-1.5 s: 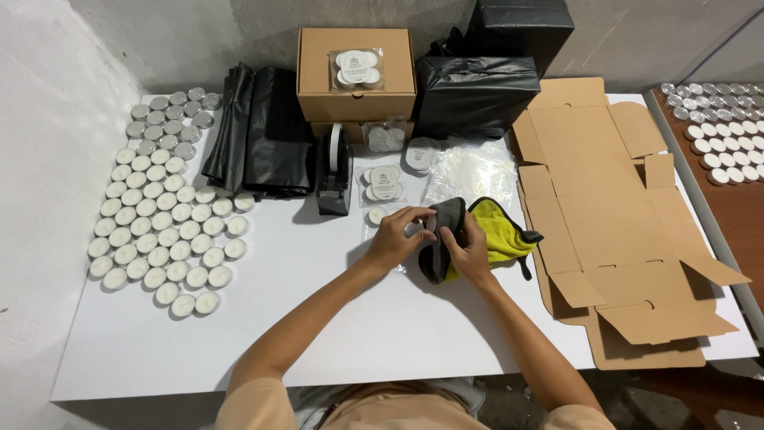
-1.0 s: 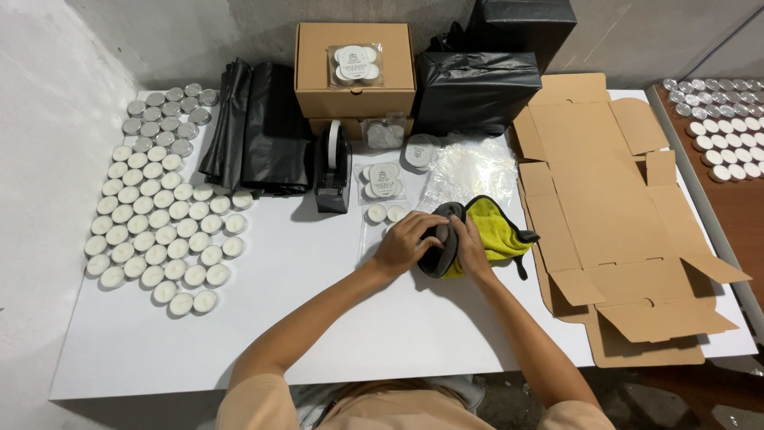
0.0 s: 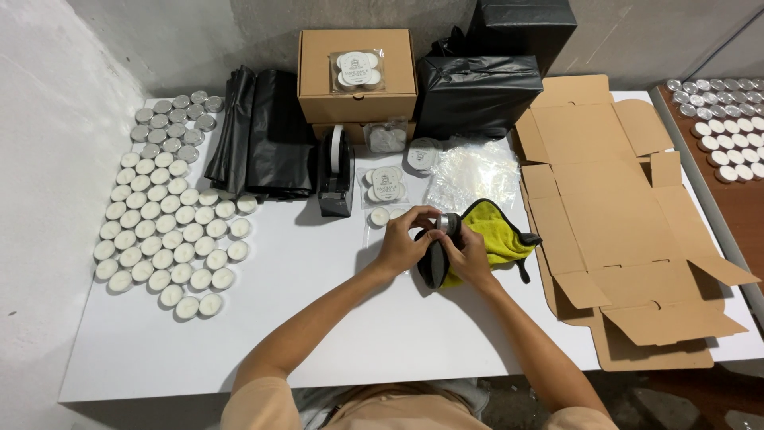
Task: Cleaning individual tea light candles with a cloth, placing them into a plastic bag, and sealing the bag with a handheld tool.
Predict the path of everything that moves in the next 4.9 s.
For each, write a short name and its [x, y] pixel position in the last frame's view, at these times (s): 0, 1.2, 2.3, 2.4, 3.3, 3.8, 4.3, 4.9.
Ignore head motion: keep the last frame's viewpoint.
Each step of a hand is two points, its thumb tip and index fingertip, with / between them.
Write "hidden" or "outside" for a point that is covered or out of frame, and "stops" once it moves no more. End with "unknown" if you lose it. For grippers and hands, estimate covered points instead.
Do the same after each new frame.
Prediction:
left hand: [446, 231]/[439, 213] [431, 223]/[428, 207] [436, 226]/[439, 210] [437, 229]/[440, 212] [431, 231]/[426, 197] [433, 233]/[430, 205] [439, 241]/[431, 210] [440, 234]/[433, 211]
right hand: [438, 227]/[439, 233] [445, 228]/[436, 230] [444, 229]/[450, 220] [453, 222]/[454, 216] [438, 235]/[437, 217] [437, 240]/[439, 224] [434, 246]/[439, 224] [436, 240]/[442, 226]

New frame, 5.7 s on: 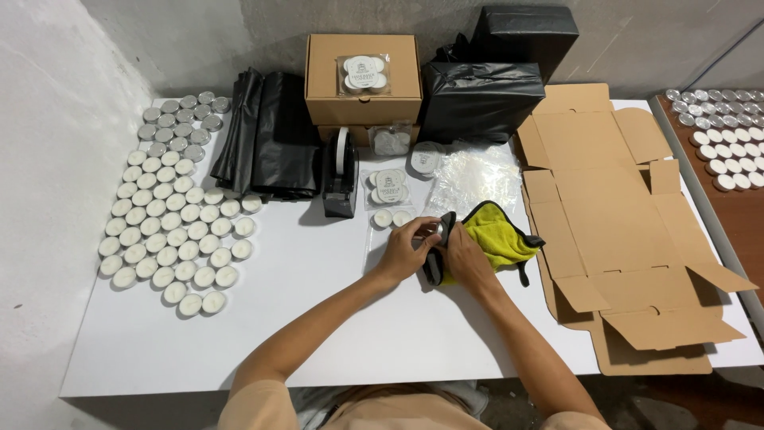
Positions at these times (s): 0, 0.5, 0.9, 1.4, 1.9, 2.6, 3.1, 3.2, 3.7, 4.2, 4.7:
tea light candle: [436, 231] [434, 239] [434, 241] [429, 238] stops
left hand: [441, 234]/[440, 220] [435, 246]/[433, 227] [432, 244]/[434, 230] [430, 242]/[426, 225] [427, 242]/[425, 220] [424, 241]/[424, 217] [423, 243]/[425, 219] [423, 243]/[424, 219] [429, 241]/[431, 222] [431, 243]/[426, 226] [431, 242]/[425, 226]
right hand: [438, 245]/[451, 224] [444, 245]/[448, 217] [441, 245]/[434, 241] [442, 240]/[438, 238] [442, 242]/[428, 231] [442, 238]/[458, 213] [438, 237]/[432, 222] [434, 242]/[433, 224] [433, 249]/[436, 229] [434, 250]/[439, 238] [435, 247]/[438, 239]

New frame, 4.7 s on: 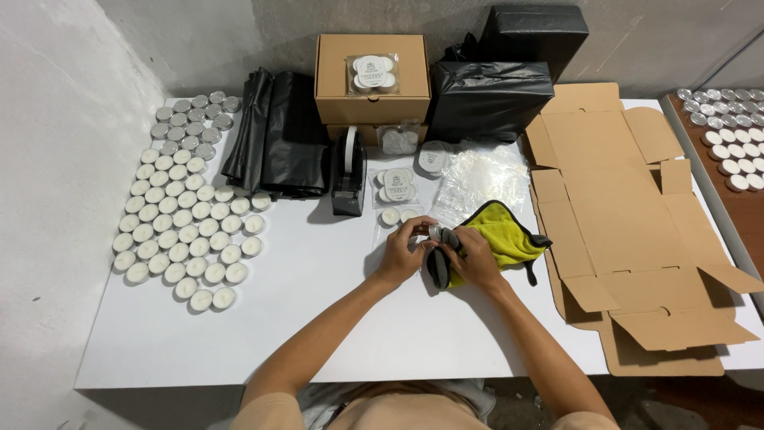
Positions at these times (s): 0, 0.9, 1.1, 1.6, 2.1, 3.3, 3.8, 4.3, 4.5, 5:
right hand: [442, 244]/[445, 236] [446, 233]/[440, 222] [448, 233]/[439, 221] [442, 238]/[441, 227] [449, 229]/[445, 222] [444, 233]/[444, 239] [443, 235]/[438, 226] [440, 244]/[441, 238] [446, 231]/[446, 227] [451, 232]/[444, 227]

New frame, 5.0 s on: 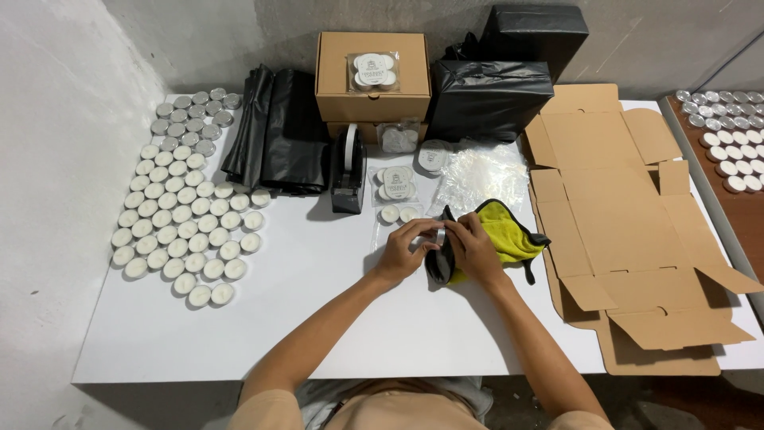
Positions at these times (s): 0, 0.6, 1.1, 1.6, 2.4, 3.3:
yellow and grey cloth: [489, 239] [488, 239] [489, 240] [490, 240] [474, 240] [474, 240]
tea light candle: [439, 235] [432, 226] [433, 232] [434, 234] [395, 234] [400, 232]
left hand: [440, 239]/[442, 224] [430, 232]/[435, 217] [427, 235]/[437, 219] [436, 236]/[438, 221] [385, 279]/[387, 237] [374, 252]/[375, 246]
right hand: [450, 229]/[443, 224] [443, 235]/[442, 228] [446, 240]/[437, 233] [446, 234]/[446, 227] [410, 259]/[406, 251] [406, 256]/[410, 251]

